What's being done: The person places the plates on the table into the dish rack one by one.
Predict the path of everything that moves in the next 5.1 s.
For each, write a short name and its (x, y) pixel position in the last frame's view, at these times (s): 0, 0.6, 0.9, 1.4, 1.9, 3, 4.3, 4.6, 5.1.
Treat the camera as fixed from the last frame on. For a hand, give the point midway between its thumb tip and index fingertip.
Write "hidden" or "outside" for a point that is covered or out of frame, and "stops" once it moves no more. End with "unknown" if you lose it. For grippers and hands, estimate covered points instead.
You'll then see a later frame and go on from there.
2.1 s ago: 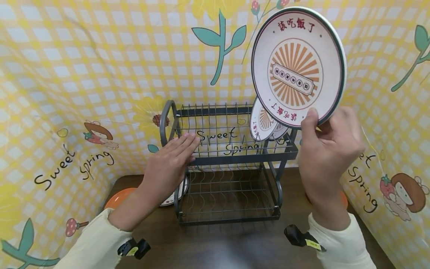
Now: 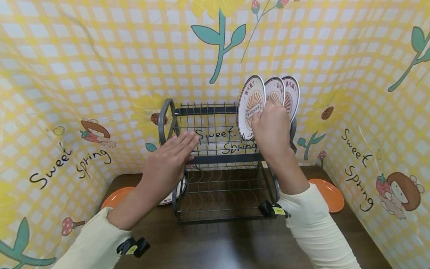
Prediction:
white plate with orange sunburst: (173, 193) (173, 193) (173, 193) (173, 193) (173, 193) (173, 193) (166, 186) stops
left hand: (189, 146) (189, 145) (189, 146) (189, 146) (189, 147) (152, 152) (146, 198) (147, 197) (144, 198)
right hand: (255, 115) (259, 113) (260, 111) (259, 106) (286, 121) (279, 151) stops

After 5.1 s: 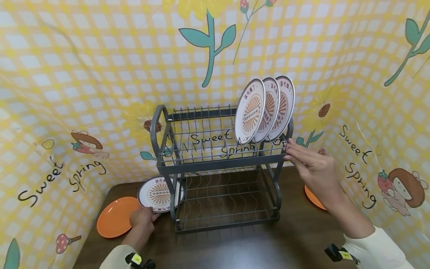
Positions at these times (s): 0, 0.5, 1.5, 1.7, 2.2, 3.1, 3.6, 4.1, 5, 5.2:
white plate with orange sunburst: (161, 194) (144, 192) (121, 191) (123, 194) (132, 194) (165, 189) (195, 190) (208, 194) (232, 169) (239, 157)
left hand: (141, 207) (123, 204) (91, 201) (94, 197) (101, 194) (131, 187) (160, 184) (173, 185) (171, 159) (181, 155)
right hand: (277, 153) (276, 153) (277, 153) (277, 152) (277, 152) (278, 158) (230, 182) (228, 194) (253, 185) (259, 177)

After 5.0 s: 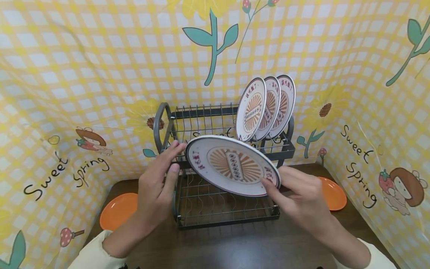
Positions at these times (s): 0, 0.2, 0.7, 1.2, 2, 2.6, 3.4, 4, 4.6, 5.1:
white plate with orange sunburst: (232, 165) (240, 153) (261, 110) (257, 82) (239, 90) (235, 102) (234, 109) (238, 110) stops
left hand: (174, 155) (183, 151) (187, 149) stops
right hand: (253, 181) (259, 173) (277, 142) (269, 115) (248, 114) (236, 110) (238, 119) (240, 113) stops

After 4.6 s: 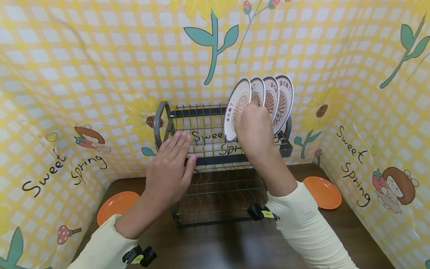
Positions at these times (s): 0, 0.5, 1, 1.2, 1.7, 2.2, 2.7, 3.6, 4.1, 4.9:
small orange plate: (322, 193) (322, 193) (322, 193) (322, 193) (322, 193) (322, 193) (322, 191) (320, 192) (320, 184) (319, 167)
right hand: (237, 114) (241, 115) (286, 152) (287, 172) (308, 194) (322, 206) (323, 204) (329, 203) (329, 195) (328, 173)

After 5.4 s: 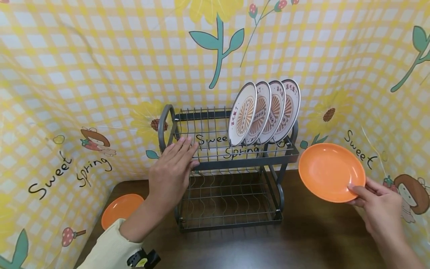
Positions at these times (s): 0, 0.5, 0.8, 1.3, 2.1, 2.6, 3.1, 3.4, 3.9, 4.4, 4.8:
small orange plate: (332, 173) (331, 170) (325, 165) (304, 147) (258, 102) (238, 90) (230, 98) (226, 104) (225, 115) (226, 120) (226, 121)
right hand: (342, 174) (345, 170) (340, 167) (324, 152) (275, 103) (248, 84) (235, 88) (230, 95) (222, 108) (220, 112) (223, 112)

